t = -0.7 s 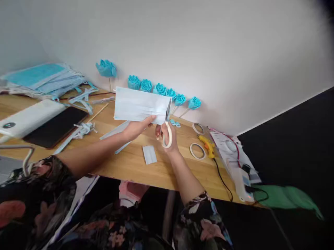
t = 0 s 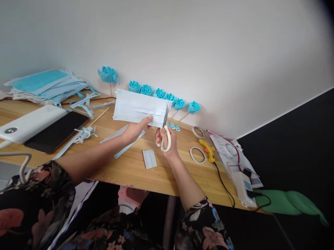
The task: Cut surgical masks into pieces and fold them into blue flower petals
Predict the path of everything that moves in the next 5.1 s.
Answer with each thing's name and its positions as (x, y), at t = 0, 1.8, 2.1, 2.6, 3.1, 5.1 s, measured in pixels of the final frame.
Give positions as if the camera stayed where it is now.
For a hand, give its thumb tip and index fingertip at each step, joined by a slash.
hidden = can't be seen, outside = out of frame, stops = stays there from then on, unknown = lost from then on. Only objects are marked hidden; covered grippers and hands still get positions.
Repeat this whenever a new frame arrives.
right hand: (162, 127)/(160, 134) (160, 126)/(159, 132) (160, 127)/(158, 129) (160, 126)/(157, 132) (154, 129)/(152, 130) (160, 126)/(157, 132)

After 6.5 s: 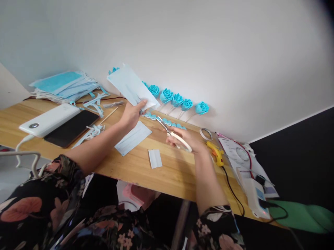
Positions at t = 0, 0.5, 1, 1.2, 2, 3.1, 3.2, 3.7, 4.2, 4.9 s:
long pale blue mask piece: (133, 87) (142, 94) (149, 101) (149, 101) (151, 104) (151, 102) (151, 104) (150, 103) (149, 101) (153, 105)
left hand: (150, 100)/(144, 101) (157, 108)/(152, 107) (160, 117)/(156, 116) (160, 118)/(156, 116) (160, 119)/(158, 117) (162, 117)/(158, 114) (161, 115)/(159, 113) (162, 117)/(159, 111) (160, 115)/(157, 110) (163, 119)/(161, 115)

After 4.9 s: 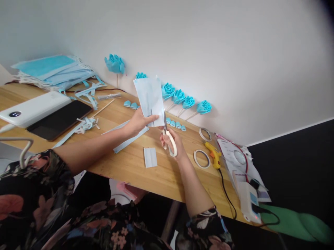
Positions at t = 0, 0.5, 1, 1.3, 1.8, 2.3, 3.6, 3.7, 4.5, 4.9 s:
long pale blue mask piece: (151, 101) (152, 102) (154, 102) (154, 104) (153, 104) (153, 104) (154, 110) stops
right hand: (161, 136)/(159, 129) (160, 135)/(159, 130) (161, 135)/(159, 131) (162, 135)/(160, 133) (162, 134)/(160, 133) (161, 134)/(160, 133) (161, 135)/(160, 133) (161, 135)/(160, 133) (161, 134)/(163, 139) (160, 133)/(163, 140)

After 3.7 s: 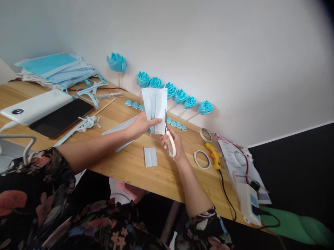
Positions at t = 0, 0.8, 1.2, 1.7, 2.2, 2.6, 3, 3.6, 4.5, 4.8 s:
long pale blue mask piece: (155, 110) (154, 110) (154, 110) (153, 110) (151, 111) (154, 115) (155, 116) (154, 117) (153, 116) (155, 120)
right hand: (161, 134)/(161, 132) (161, 133)/(163, 138) (161, 132)/(164, 139) (159, 134)/(162, 138) (159, 135)/(160, 134) (161, 135)/(159, 132) (162, 134)/(159, 131) (162, 134)/(161, 137) (159, 136)/(158, 134) (161, 135)/(158, 130)

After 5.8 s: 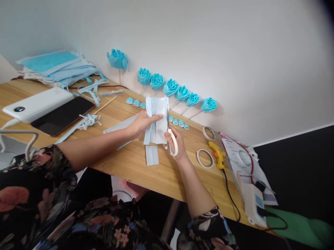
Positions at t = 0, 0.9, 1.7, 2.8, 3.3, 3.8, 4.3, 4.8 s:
long pale blue mask piece: (157, 120) (155, 119) (156, 125) (156, 124) (155, 127) stops
right hand: (164, 131)/(160, 128) (161, 132)/(161, 133) (163, 132)/(160, 126) (161, 133)/(161, 132) (163, 133)/(160, 127) (164, 131)/(161, 130) (163, 132)/(161, 131) (161, 133)/(163, 136)

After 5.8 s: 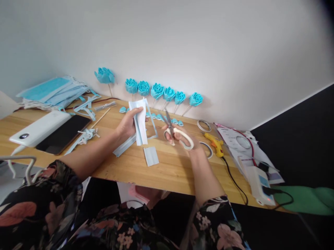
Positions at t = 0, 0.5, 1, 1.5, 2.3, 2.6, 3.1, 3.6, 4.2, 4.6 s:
white-handled scissors: (174, 130) (176, 125) (195, 119) (208, 118) (198, 120) (199, 120) (204, 118) (202, 119) (209, 121) (186, 134)
long pale blue mask piece: (139, 121) (150, 137) (165, 120) (187, 120) (179, 123) (181, 122) (172, 113) (179, 129) (183, 132) (173, 159)
small square mask piece: (151, 156) (151, 156) (151, 156) (151, 156) (157, 157) (159, 160) (159, 160) (155, 158) (151, 147) (151, 147)
thin mask edge strip: (152, 122) (161, 137) (171, 131) hidden hidden hidden (179, 132) (164, 132) hidden hidden
left hand: (144, 108)/(143, 112) (162, 130)/(160, 129) (156, 127)/(157, 110) (138, 132)/(142, 129) (160, 157)/(162, 149) (181, 146)/(177, 151) (172, 112)/(173, 125) (156, 163)/(162, 153) (169, 137)/(170, 128) (155, 134)/(158, 124)
right hand: (174, 133)/(162, 129) (164, 128)/(167, 119) (184, 118)/(187, 113) (199, 116)/(201, 114) (189, 118)/(191, 114) (189, 119)/(192, 112) (191, 119)/(195, 110) (192, 118)/(195, 111) (203, 119)/(199, 114) (181, 140)/(179, 130)

